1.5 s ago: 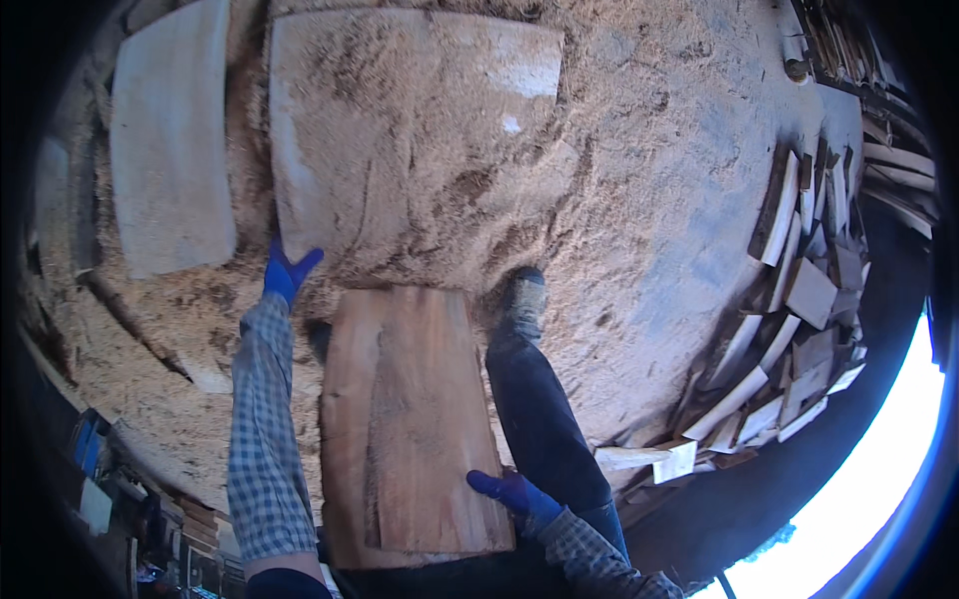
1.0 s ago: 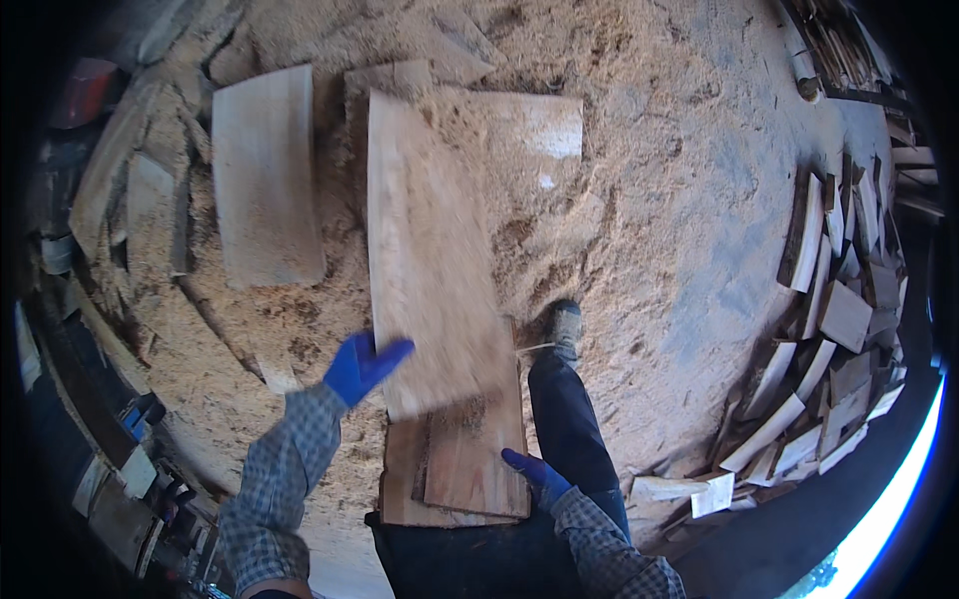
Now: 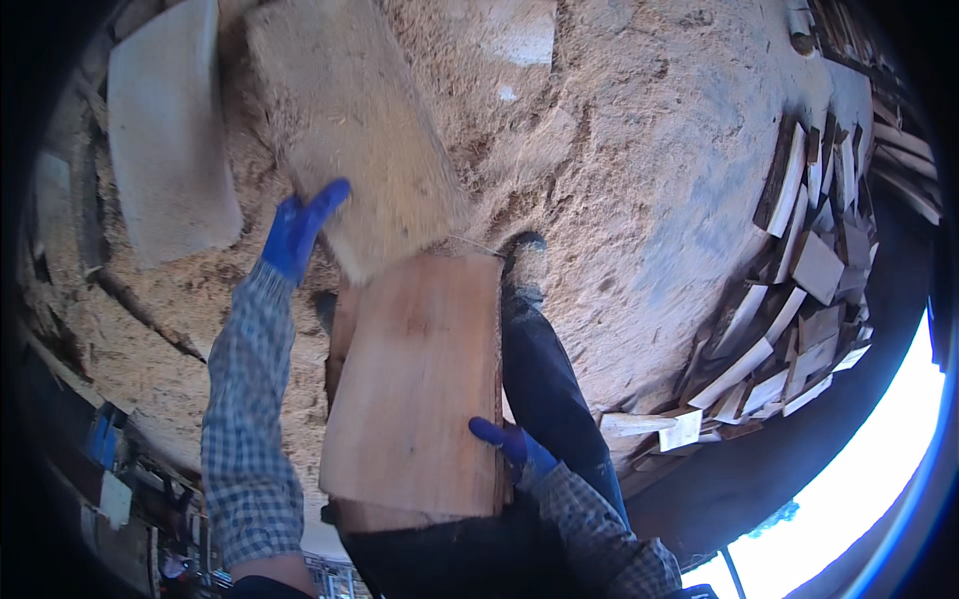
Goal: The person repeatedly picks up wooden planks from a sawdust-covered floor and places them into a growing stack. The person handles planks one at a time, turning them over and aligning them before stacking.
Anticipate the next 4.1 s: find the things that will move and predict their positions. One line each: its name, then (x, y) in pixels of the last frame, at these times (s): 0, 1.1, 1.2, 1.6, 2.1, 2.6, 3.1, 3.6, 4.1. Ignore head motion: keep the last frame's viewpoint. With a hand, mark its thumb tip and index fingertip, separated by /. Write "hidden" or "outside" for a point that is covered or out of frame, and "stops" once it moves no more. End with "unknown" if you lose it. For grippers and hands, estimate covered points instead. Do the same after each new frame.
stack of reddish wooden planks: (387, 517) (577, 497) (641, 485) (804, 348) hidden hidden hidden hidden hidden
wide pale pinkish plank: (420, 386) (664, 374) (728, 358) (823, 274) hidden hidden hidden hidden hidden
yellowish rectangular plank: (357, 135) (740, 403) (797, 382) (862, 236) hidden hidden hidden hidden hidden
left hand: (342, 189)/(339, 180) (573, 441)/(563, 407) (659, 452)/(680, 410) (857, 239)/(822, 235) unknown
right hand: (476, 424)/(466, 423) (675, 413)/(644, 395) (720, 410)/(687, 404) (834, 308)/(815, 302) unknown

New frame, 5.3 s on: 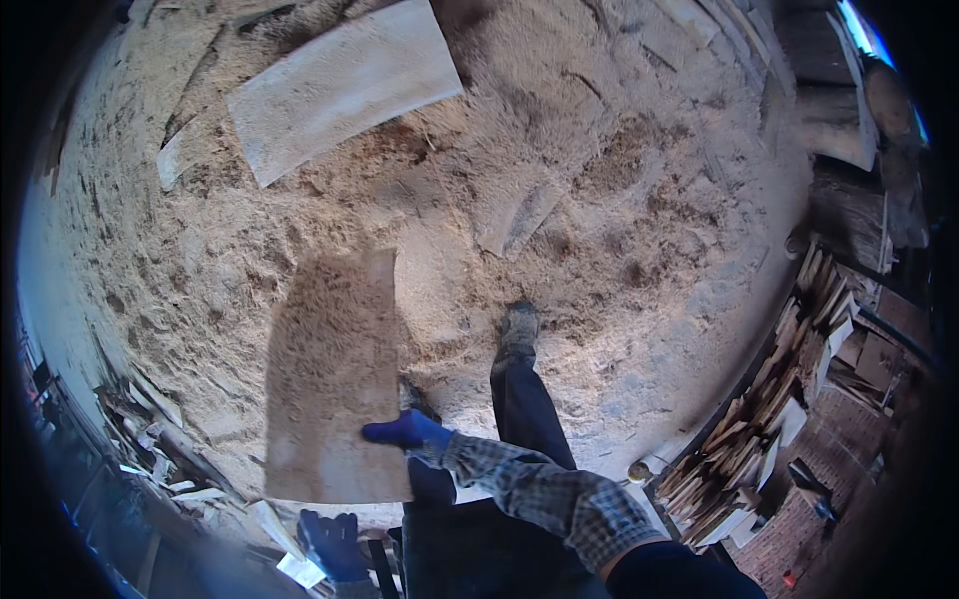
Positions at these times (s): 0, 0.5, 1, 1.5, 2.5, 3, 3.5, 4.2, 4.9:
broad thin pale plank: (336, 382) (332, 358) (323, 377) (302, 368) (554, 454) (810, 502) (786, 505) (786, 505) hidden
tapered plank with rough bark edges: (514, 214) (514, 214) (466, 208) (472, 299) (802, 502) (810, 476) (817, 447) (817, 447) hidden
left hand: (310, 515)/(308, 507) (265, 434)/(274, 434) (275, 450)/(267, 444) (255, 411)/(263, 407) (507, 507)/(481, 461) (795, 522)/(789, 511) (493, 495)/(484, 482) (445, 429)/(443, 415) outside
right hand: (364, 427)/(360, 422) (546, 218)/(537, 217) (468, 182)/(469, 185) (508, 304)/(498, 304) (792, 542)/(790, 532) (647, 525)/(639, 526) (638, 493)/(633, 497) (706, 403)/(694, 406) (646, 49)/(644, 60)

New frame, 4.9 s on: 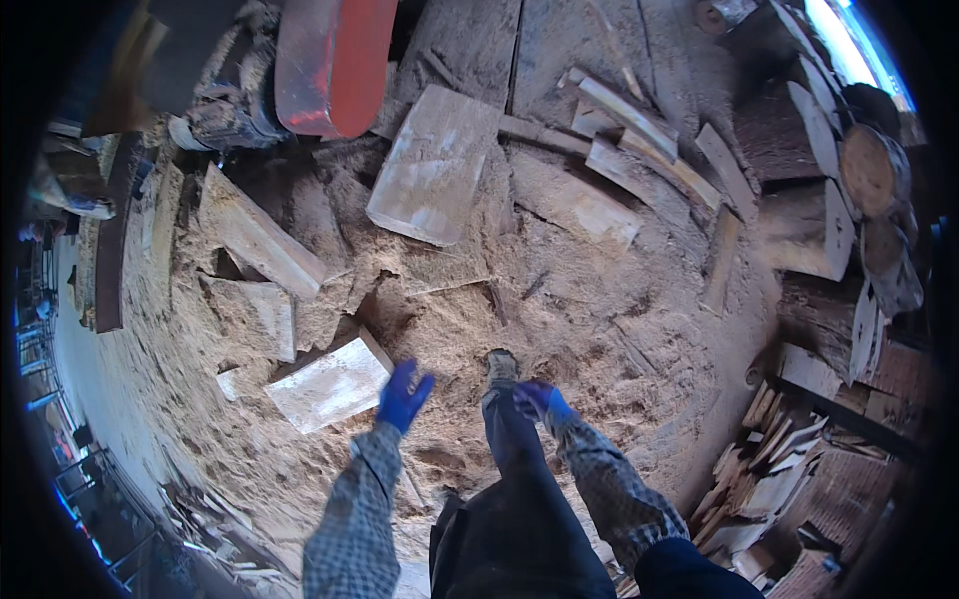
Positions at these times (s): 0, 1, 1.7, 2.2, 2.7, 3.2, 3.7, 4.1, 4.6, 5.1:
short thick wooden slab: (435, 165) (480, 227) (342, 550) (321, 534) (325, 516) (306, 528) (298, 536) (282, 574) hidden hidden
thick whitish rectangular slab: (330, 383) (330, 383) (330, 383) (330, 383) (333, 384) (284, 447) (254, 487) (269, 478) hidden hidden
left hand: (425, 381)/(407, 362) (480, 285)/(463, 281) (334, 530)/(342, 530) (321, 540)/(300, 549) (354, 542)/(334, 556) (340, 539)/(322, 552) (336, 544)/(329, 552) (310, 571)/(314, 576) (271, 575)/(275, 581) (194, 527)/(201, 530)
right hand: (514, 382)/(514, 390) (556, 274)/(559, 289) (413, 547)/(419, 531) (421, 462)/(432, 462) (368, 317)/(374, 310) (300, 437)/(302, 411) (268, 477)/(251, 454) (299, 468)/(281, 444) (210, 449)/(202, 418) (142, 430)/(136, 404)

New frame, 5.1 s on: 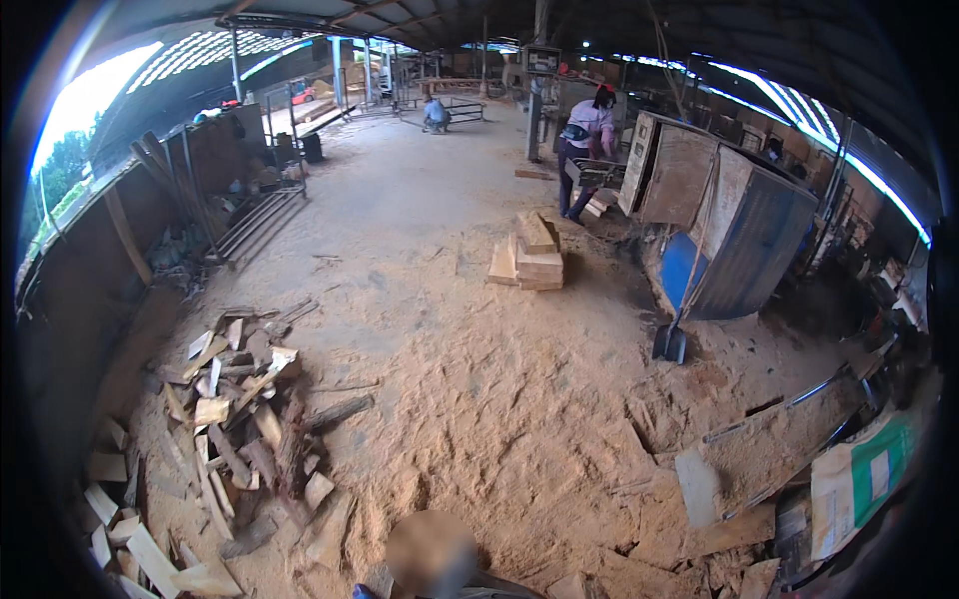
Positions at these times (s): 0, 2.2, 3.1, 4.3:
short thick wooden slab: hidden (524, 152) (545, 211) hidden
left hand: outside/(374, 590) (522, 140)/(518, 127) (549, 231)/(551, 218) (561, 326)/(559, 328)
right hand: (561, 549)/(580, 523) (517, 167)/(517, 174) (571, 329)/(570, 338) (505, 399)/(498, 410)

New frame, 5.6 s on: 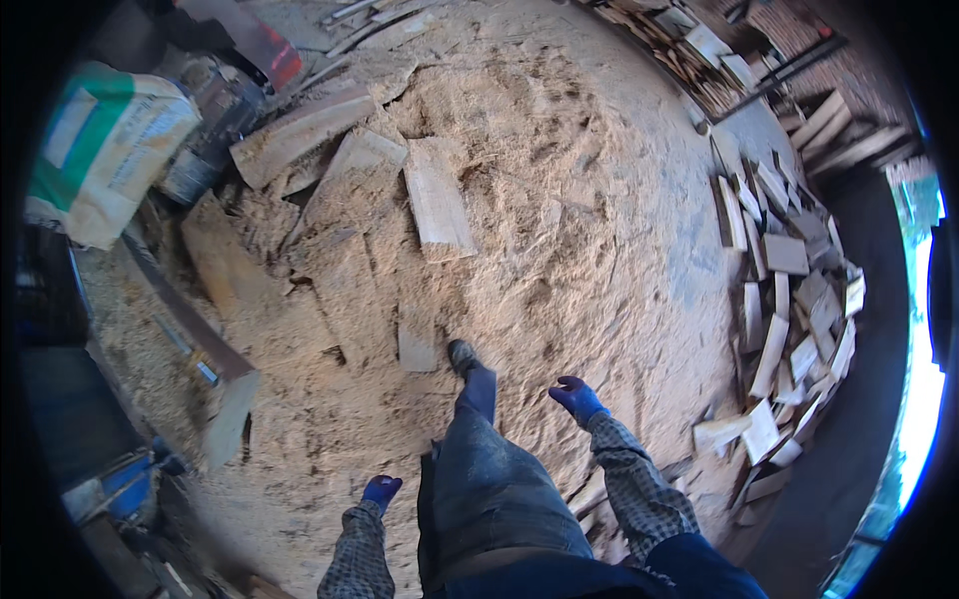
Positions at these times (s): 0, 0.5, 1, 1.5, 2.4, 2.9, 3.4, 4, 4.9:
thin narrow wood offcut: (418, 337) (418, 337) (409, 326) (411, 427) hidden hidden hidden hidden hidden
flat grey-brown plank: (437, 199) (437, 199) (428, 215) (470, 210) (453, 260) (491, 273) (534, 288) (535, 293) (498, 288)
plank with dark bark on both edges: (352, 180) (352, 180) (352, 180) (352, 180) (364, 192) (487, 260) (501, 279) (496, 277) (449, 274)
short tapered reddish plank: hidden hidden hidden (330, 244) (330, 244) (330, 244) (330, 244) (369, 264) (470, 247)
left hand: (400, 481)/(392, 482) (424, 335)/(395, 327) (411, 323)/(401, 325) (424, 494)/(413, 485) (373, 196)/(365, 198) (506, 281)/(490, 278) (323, 268)/(297, 273) (410, 325)/(397, 290) (259, 330)/(256, 323)
right hand: (551, 391)/(561, 380) (483, 248)/(500, 237) (434, 234)/(439, 243) (502, 220)/(498, 226) (497, 282)/(500, 288) (531, 247)/(525, 262) (526, 254)/(527, 256) (524, 255)/(524, 264) (498, 251)/(504, 266)

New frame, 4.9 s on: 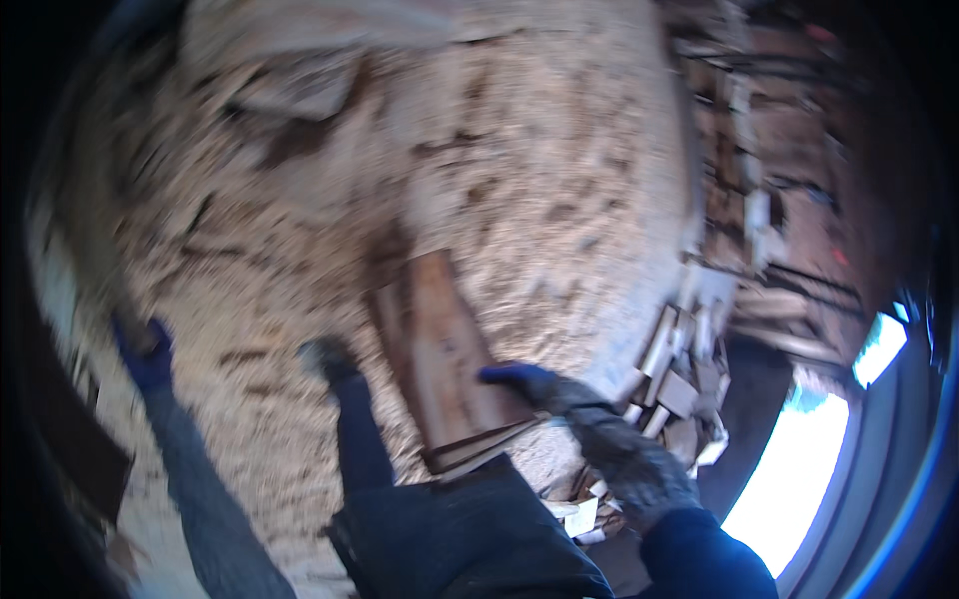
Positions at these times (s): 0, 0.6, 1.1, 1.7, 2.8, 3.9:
flat grey-brown plank: (482, 454) (568, 457) (639, 400) (754, 229) hidden hidden
plank with dark bark on both edges: (397, 337) (526, 366) (617, 387) (722, 220) hidden hidden
short tapered reddish plank: (454, 352) (630, 388) (683, 376) (766, 216) hidden hidden
long yellowish plank: (102, 247) (392, 452) (651, 241) (726, 162) (791, 89) hidden
left hand: (122, 326)/(119, 307) (213, 497)/(228, 477) (479, 318)/(466, 329) (661, 163)/(647, 164) (825, 124)/(817, 118) (656, 251)/(649, 251)
right hand: (487, 376)/(480, 387) (607, 390)/(591, 387) (663, 384)/(652, 393) (769, 232)/(761, 225) (802, 112)/(799, 110) (688, 131)/(677, 128)

